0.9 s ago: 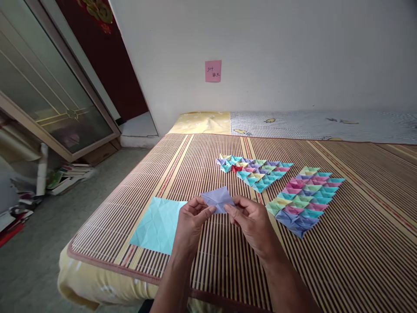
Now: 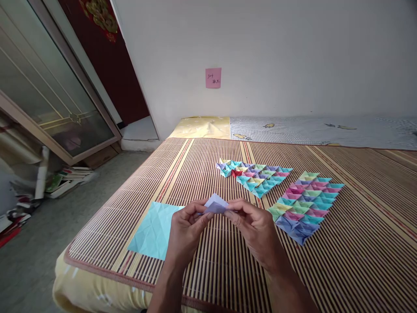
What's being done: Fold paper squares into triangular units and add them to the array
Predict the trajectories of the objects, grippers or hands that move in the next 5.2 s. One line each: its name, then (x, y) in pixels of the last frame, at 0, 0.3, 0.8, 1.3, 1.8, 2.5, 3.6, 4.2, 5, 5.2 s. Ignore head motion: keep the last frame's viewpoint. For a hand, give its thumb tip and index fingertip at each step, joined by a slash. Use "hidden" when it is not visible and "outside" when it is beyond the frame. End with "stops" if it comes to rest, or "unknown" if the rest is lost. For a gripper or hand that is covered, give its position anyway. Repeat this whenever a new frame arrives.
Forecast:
lavender origami paper: (216, 205) (217, 207) (216, 208) (217, 209) (218, 210) (219, 217) (216, 218) (215, 211) stops
left hand: (215, 211)/(212, 217) (217, 209)/(213, 212) (218, 209)/(210, 216) (211, 206)/(207, 212) (215, 208)/(208, 210) (222, 211)/(220, 214) (217, 207)/(213, 213) (212, 208)/(207, 214) (216, 208)/(213, 209) (215, 208)/(213, 206)
right hand: (226, 210)/(223, 213) (225, 210)/(228, 221) (224, 209)/(227, 220) (225, 210)/(228, 221) (227, 210)/(230, 221) (226, 215)/(232, 226) (227, 209)/(227, 217) (210, 227)/(214, 234) (221, 212)/(222, 217) (222, 211)/(223, 217)

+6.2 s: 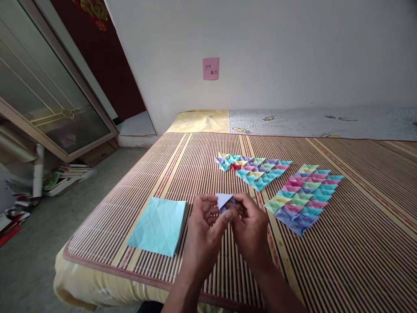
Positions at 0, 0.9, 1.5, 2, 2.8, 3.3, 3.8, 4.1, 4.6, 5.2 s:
lavender origami paper: (225, 203) (221, 207) (221, 210) (221, 212) (226, 215) (218, 220) (221, 203) (221, 198) (216, 201) (215, 203)
left hand: (230, 208)/(219, 203) (219, 204)/(218, 205) (219, 205)/(215, 210) (219, 204)/(209, 203) (225, 208)/(224, 219) (220, 205)/(218, 212) (213, 202)/(211, 209) (217, 203)/(215, 209) (213, 205)/(214, 204) (212, 202)/(209, 206)
right hand: (227, 203)/(226, 204) (229, 203)/(225, 208) (226, 205)/(230, 213) (225, 205)/(225, 202) (225, 204)/(225, 211) (220, 213)/(225, 223) (231, 198)/(224, 193) (220, 204)/(221, 212) (230, 205)/(217, 201) (222, 206)/(222, 213)

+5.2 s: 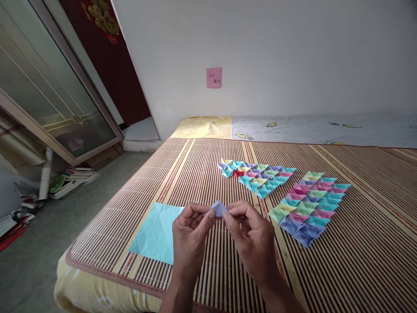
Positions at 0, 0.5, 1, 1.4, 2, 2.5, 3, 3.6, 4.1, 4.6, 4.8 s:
lavender origami paper: (218, 210) (218, 211) (215, 218) (218, 220) (222, 212) (223, 226) (219, 219) (224, 216) (221, 211) stops
left hand: (216, 209)/(212, 213) (216, 209)/(208, 203) (214, 210)/(214, 212) (221, 213)/(221, 214) (214, 207)/(221, 214) (225, 215)/(224, 220) (218, 208)/(217, 210) (221, 211)/(219, 210) (226, 212)/(213, 212) (223, 211)/(215, 211) (226, 213)/(218, 209)
right hand: (225, 213)/(226, 220) (225, 212)/(228, 218) (222, 218)/(223, 228) (223, 217)/(228, 232) (228, 209)/(228, 219) (222, 220)/(226, 230) (219, 221)/(218, 215) (228, 213)/(223, 208) (231, 211)/(226, 208) (226, 214)/(221, 207) (227, 213)/(222, 207)

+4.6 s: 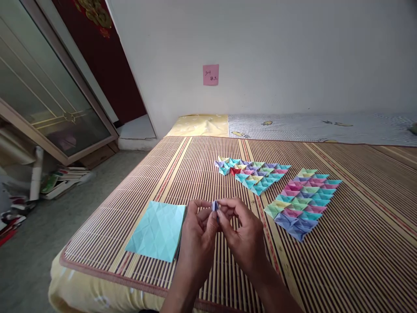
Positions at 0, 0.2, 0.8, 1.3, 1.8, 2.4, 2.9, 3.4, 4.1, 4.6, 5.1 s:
left hand: (219, 208)/(212, 209) (222, 210)/(215, 206) (218, 209)/(219, 200) (217, 209)/(217, 201) (214, 208)/(211, 207) (215, 208)/(213, 204) (212, 206)/(208, 200) (208, 205)/(211, 207) (212, 207)/(213, 206) (218, 208)/(217, 203) (215, 207)/(217, 205)
right hand: (222, 211)/(218, 204) (223, 210)/(219, 204) (224, 208)/(222, 208) (227, 208)/(217, 209) (221, 211)/(214, 210) (228, 207)/(221, 208) (223, 210)/(218, 212) (222, 212)/(211, 211) (216, 212)/(214, 216) (219, 210)/(218, 214) (219, 207)/(221, 209)

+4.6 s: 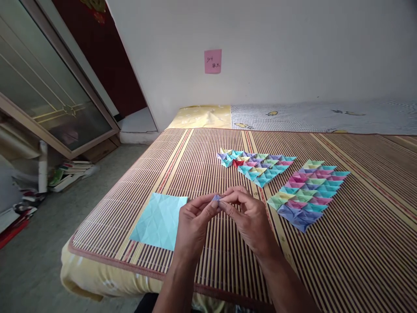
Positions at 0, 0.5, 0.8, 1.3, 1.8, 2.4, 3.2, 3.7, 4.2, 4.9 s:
left hand: (220, 199)/(219, 195) (217, 198)/(219, 196) (214, 198)/(217, 195) (218, 199)/(218, 199) (222, 203)/(218, 198) (213, 198)/(207, 197) (215, 199)/(212, 199) (214, 199)/(206, 197) (213, 199)/(212, 205) (213, 204)/(209, 203)

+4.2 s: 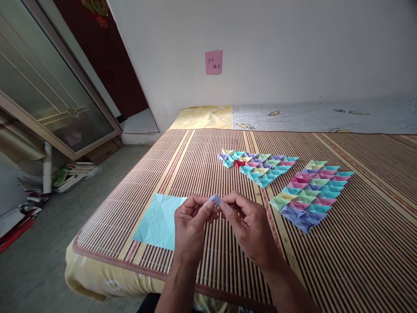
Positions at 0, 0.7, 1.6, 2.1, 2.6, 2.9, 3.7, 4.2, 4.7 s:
lavender origami paper: (215, 200) (219, 204) (220, 204) (217, 202) (218, 202) (220, 202) (222, 207) (224, 209) (222, 202)
left hand: (215, 199)/(214, 206) (215, 204)/(212, 203) (216, 199)/(215, 200) (208, 194)/(208, 194) (214, 196)/(213, 194) (216, 195)/(217, 189) (214, 193)/(225, 191) (218, 196)/(226, 201) (218, 199)/(224, 194)
right hand: (220, 202)/(219, 213) (226, 204)/(219, 207) (231, 202)/(223, 207) (234, 201)/(226, 204) (227, 203)/(220, 205) (224, 204)/(217, 197) (227, 205)/(217, 202) (235, 206)/(219, 197) (237, 197)/(229, 193)

